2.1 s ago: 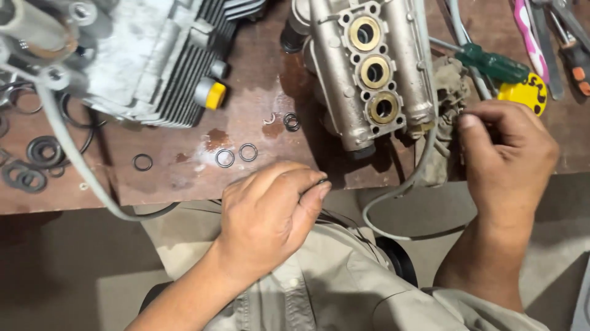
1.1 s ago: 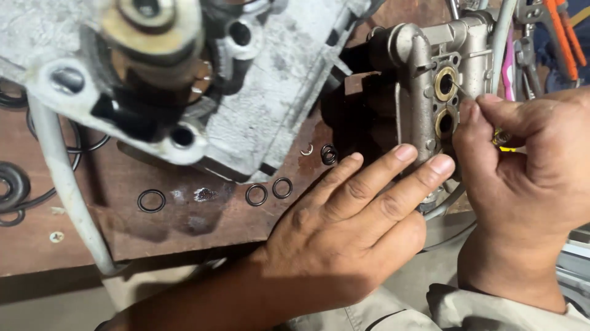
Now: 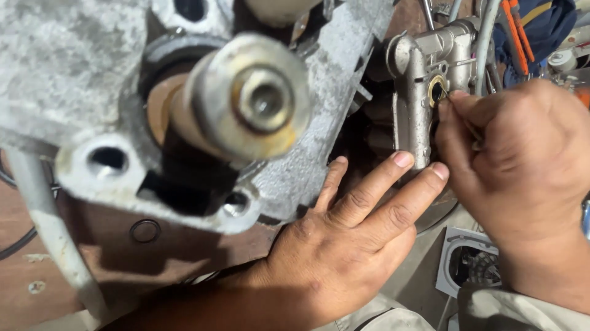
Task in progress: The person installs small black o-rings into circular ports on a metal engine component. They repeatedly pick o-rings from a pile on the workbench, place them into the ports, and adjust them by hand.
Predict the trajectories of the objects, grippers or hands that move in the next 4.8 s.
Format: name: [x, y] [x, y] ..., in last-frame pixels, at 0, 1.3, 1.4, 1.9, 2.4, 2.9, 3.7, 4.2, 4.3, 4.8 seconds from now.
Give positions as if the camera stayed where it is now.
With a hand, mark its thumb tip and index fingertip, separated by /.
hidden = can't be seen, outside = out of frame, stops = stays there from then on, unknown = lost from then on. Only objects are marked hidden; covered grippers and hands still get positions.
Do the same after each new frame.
metal pump head with three brass ports: [433, 94] [433, 94] [433, 94] [430, 80] [481, 71] [428, 103] [446, 121] stops
thin wire pick with coiled spring end: [447, 96] [456, 99] [457, 101] [447, 86] [448, 94] [449, 102] [446, 153] hidden hidden hidden
left hand: [409, 223]/[403, 229] [413, 218]/[406, 226] [416, 226]/[404, 230] [385, 222]/[392, 213] [468, 107]/[482, 118] [462, 101]/[455, 103] [415, 183]/[436, 176] [404, 187]/[429, 184] [411, 183]/[431, 181] [423, 189]/[432, 178]
right hand: [449, 97]/[474, 113] [468, 106]/[478, 101] [470, 104]/[478, 105] [460, 89]/[469, 89] [462, 114]/[467, 104] [464, 103]/[459, 103] [459, 156]/[459, 147] [457, 148]/[443, 144] [445, 148]/[439, 150] [441, 154]/[448, 165]

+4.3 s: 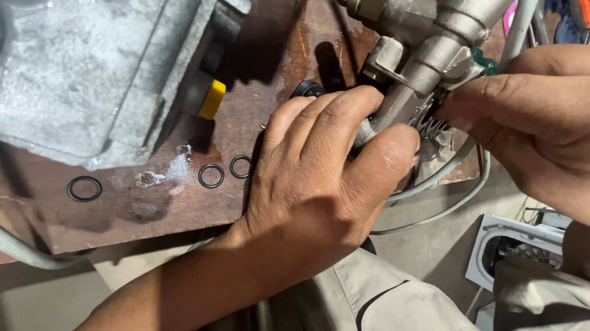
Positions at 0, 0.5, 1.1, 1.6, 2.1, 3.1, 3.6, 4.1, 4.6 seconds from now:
metal pump head with three brass ports: [433, 66] [437, 66] [437, 69] [440, 64] [442, 65] [443, 70] [443, 71] [459, 73] [457, 80]
thin wire pick with coiled spring end: hidden hidden [430, 104] [438, 89] [439, 90] [439, 91] [441, 92] stops
left hand: [381, 143]/[401, 139] [393, 149]/[406, 137] [400, 134]/[408, 130] [413, 134]/[413, 124] [411, 135]/[412, 126] [408, 136]/[409, 121] [409, 140]/[407, 126] [420, 148]/[409, 124] [417, 143]/[415, 124]
right hand: [443, 106]/[435, 109] [441, 115]/[447, 128] [442, 110]/[451, 107] [447, 94]/[454, 96] [458, 91]/[461, 104] [450, 97]/[460, 94] [447, 79]/[444, 95] [444, 99]/[451, 94] [455, 99]/[467, 98]

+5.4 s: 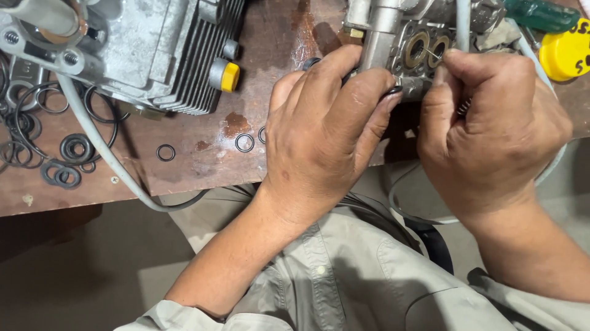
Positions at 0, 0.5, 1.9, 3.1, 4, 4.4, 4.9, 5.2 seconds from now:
metal pump head with three brass ports: [419, 33] [415, 30] [419, 32] [478, 3] [478, 3] [447, 16] [425, 18] [421, 15]
thin wire pick with coiled spring end: [439, 58] [437, 63] [454, 48] hidden hidden hidden hidden hidden
small black o-ring: hidden hidden hidden hidden [442, 50] [427, 45] [426, 40] [425, 40]
small black o-ring: [394, 90] [392, 90] [391, 90] [433, 77] [427, 80] [424, 81] [403, 83] [399, 84]
left hand: [391, 97]/[380, 77] [388, 96]/[381, 74] [386, 95]/[381, 75] [425, 78]/[426, 65] [450, 57]/[434, 47] [420, 86]/[410, 72] [406, 87]/[387, 90] [403, 88]/[390, 91]
right hand: [456, 63]/[462, 58] [443, 71]/[452, 67] [453, 47]/[455, 49] [527, 69]/[519, 62] [442, 51]/[444, 48] [439, 38]/[442, 36] [429, 27]/[446, 17] [429, 32]/[443, 26]

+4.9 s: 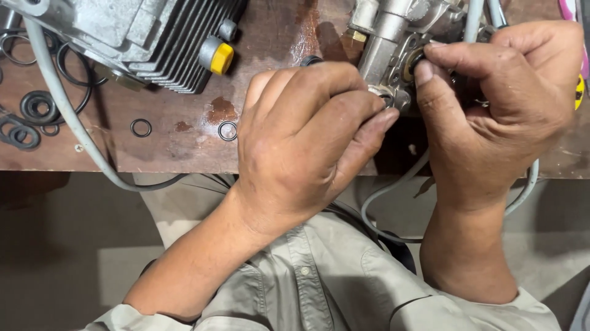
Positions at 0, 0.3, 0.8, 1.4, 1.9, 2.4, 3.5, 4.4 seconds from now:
metal pump head with three brass ports: [417, 39] [414, 36] [412, 35] [422, 38] [424, 35] [426, 32] [434, 41] [426, 40]
left hand: [389, 106]/[371, 106] [386, 106]/[374, 107] [384, 106]/[372, 107] [384, 111]/[372, 109] [379, 113]/[373, 106] [381, 114]/[373, 108] [380, 118]/[371, 110] [378, 118]/[370, 109]
right hand: [423, 50]/[440, 44] [422, 55]/[436, 52] [423, 45]/[435, 48] [444, 82]/[450, 56] [432, 91]/[426, 79] [431, 83]/[421, 58] [443, 89]/[427, 90] [445, 83]/[423, 62]

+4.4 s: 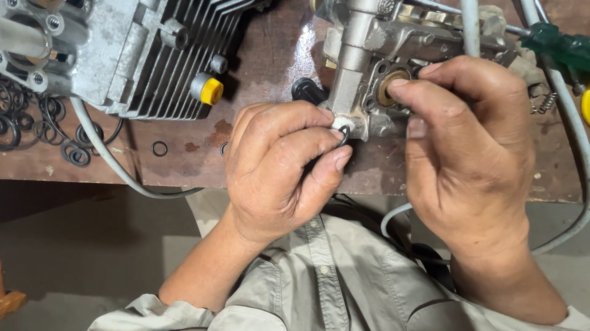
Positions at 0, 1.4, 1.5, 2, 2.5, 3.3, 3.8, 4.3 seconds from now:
metal pump head with three brass ports: [407, 60] [398, 75] stops
small black o-ring: [342, 135] [318, 152] [330, 153] [328, 155] hidden hidden hidden hidden
left hand: [340, 148]/[335, 138] [331, 168]/[309, 164] [336, 163]/[319, 161] [325, 159]/[332, 134] [318, 172]/[321, 152] [334, 174]/[344, 165] [219, 163]/[218, 150] [232, 170]/[218, 159]
right hand: [429, 105]/[400, 85] [537, 104]/[549, 75] [542, 99]/[548, 85] [475, 131]/[508, 111] [435, 190]/[425, 174] unknown

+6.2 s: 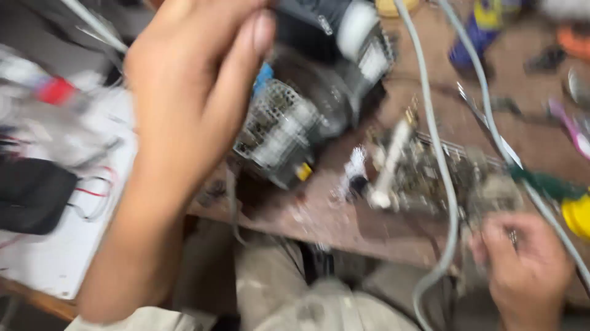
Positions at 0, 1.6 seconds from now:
left hand: [257, 19]/[269, 15] [415, 183]/[416, 173]
right hand: [491, 223]/[494, 223] [434, 195]/[438, 196]

